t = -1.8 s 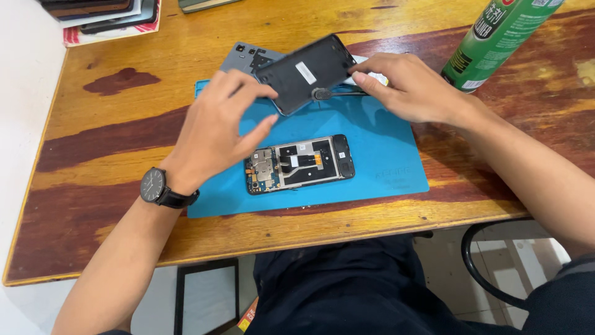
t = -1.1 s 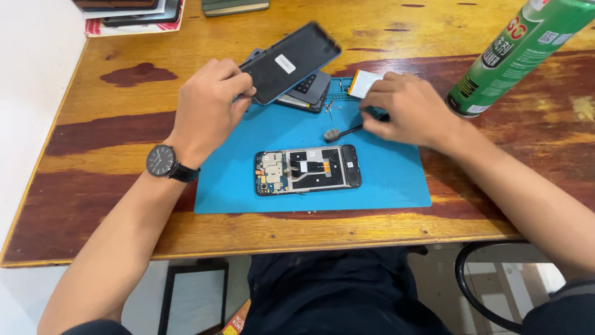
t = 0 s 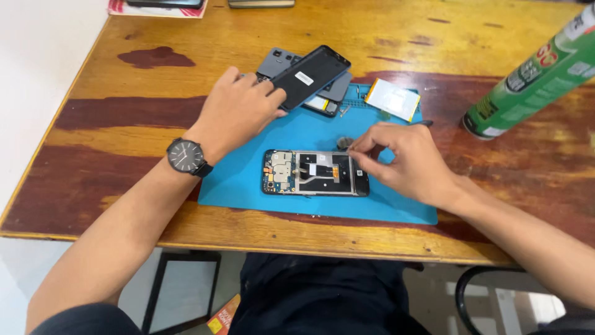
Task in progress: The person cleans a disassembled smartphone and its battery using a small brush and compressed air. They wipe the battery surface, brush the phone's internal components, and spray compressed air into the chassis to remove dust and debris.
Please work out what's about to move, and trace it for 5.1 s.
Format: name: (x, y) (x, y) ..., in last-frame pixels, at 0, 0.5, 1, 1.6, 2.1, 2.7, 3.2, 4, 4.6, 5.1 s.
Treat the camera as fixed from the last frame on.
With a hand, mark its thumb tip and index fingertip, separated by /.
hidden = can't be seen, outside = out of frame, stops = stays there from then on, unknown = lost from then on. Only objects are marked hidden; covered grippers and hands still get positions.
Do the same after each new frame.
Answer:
left hand: (283, 114)/(272, 98) (324, 206)/(325, 167) (319, 205)/(307, 179) (320, 201)/(309, 181) (319, 202)/(311, 182) (332, 192)/(310, 178) stops
right hand: (354, 154)/(358, 149) (361, 152)/(354, 146) (364, 156)/(358, 148) (367, 162)/(355, 151) (370, 161)/(356, 151) (371, 163)/(354, 148) (370, 163)/(351, 147) (366, 165)/(349, 150) (363, 165)/(350, 152) (361, 167)/(351, 153)

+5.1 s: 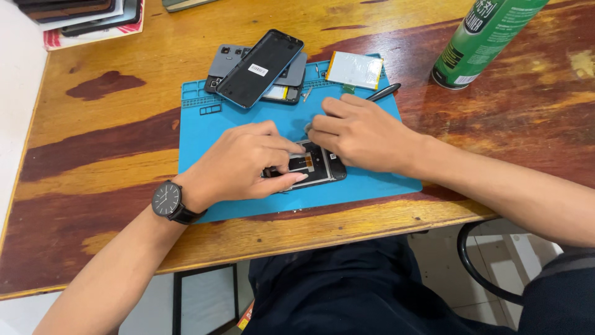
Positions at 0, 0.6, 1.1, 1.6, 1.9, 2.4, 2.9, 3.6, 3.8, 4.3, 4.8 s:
left hand: (299, 180)/(276, 175) (297, 181)/(273, 176) (297, 182)/(273, 177) (297, 183)/(273, 177) (298, 183)/(275, 178) (302, 184)/(280, 174) outside (298, 229)/(314, 165) (284, 215)/(290, 160) (280, 209)/(287, 163) (285, 205)/(285, 164)
right hand: (327, 148)/(314, 136) (326, 148)/(314, 137) (329, 145)/(314, 135) (329, 145)/(313, 136) (337, 143)/(318, 136) (338, 143)/(318, 136) (340, 143)/(319, 135) (339, 137)/(324, 135) (340, 137)/(321, 132) (339, 144)/(320, 137) (341, 144)/(318, 136)

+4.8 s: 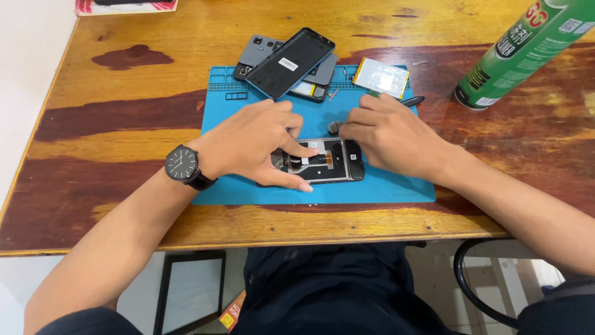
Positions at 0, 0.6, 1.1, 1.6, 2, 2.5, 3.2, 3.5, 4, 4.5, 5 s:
left hand: (304, 196)/(307, 157) (306, 194)/(307, 156) (308, 192)/(310, 157) (310, 190)/(307, 156) (301, 190)/(288, 161) (300, 191)/(284, 162) (303, 190)/(280, 163) (305, 189)/(281, 162) (304, 189)/(281, 163) (304, 186)/(282, 163) (306, 184)/(286, 163)

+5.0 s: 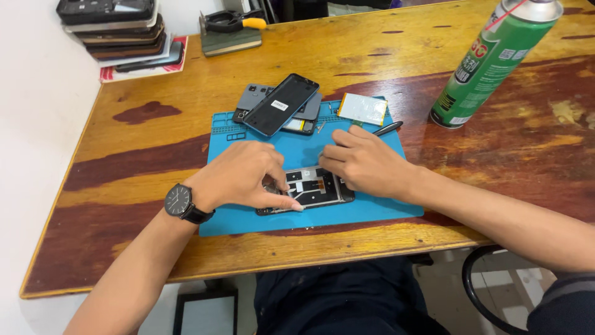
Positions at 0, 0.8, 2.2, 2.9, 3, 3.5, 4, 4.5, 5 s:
right hand: (339, 175)/(326, 165) (344, 175)/(329, 164) (339, 176)/(331, 164) (339, 176)/(331, 164) (339, 175)/(331, 164) (340, 176)/(331, 163) (340, 176)/(330, 163) (336, 159)/(331, 154) (357, 172)/(336, 165)

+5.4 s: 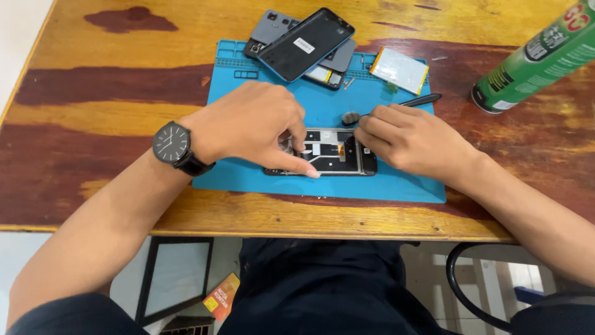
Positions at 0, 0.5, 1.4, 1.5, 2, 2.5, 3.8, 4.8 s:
opened phone chassis with empty battery bay: (321, 152) (321, 152) (321, 152) (321, 152) (322, 161) (308, 146) (314, 152) (314, 152)
small thin metal tool: hidden hidden hidden hidden (354, 148) (344, 167) (328, 153) (331, 156)
left hand: (311, 181)/(289, 149) (309, 181)/(286, 148) (309, 181)/(288, 147) (310, 181)/(287, 147) (292, 180)/(316, 118) (286, 128)/(296, 88) (324, 189)/(335, 103) (324, 189)/(332, 101)
right hand: (379, 144)/(364, 129) (370, 139)/(354, 124) (371, 136)/(352, 120) (369, 137)/(351, 122) (363, 143)/(358, 141) (352, 165)/(345, 162) (356, 157)/(337, 143) (356, 157)/(339, 149)

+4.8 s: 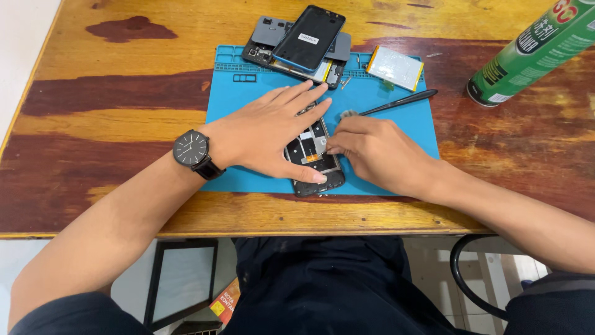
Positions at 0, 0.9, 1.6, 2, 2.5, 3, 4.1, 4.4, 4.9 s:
small thin metal tool: (324, 154) (324, 164) (325, 167) (323, 163) (323, 167) (323, 167) (323, 167) (323, 169) (325, 164)
right hand: (348, 154)/(332, 147) (346, 159)/(330, 154) (348, 161)/(330, 154) (347, 159)/(329, 154) (349, 163)/(328, 156) (349, 161)/(329, 155) (349, 166)/(329, 158) (348, 167)/(329, 160) (343, 161)/(330, 158)

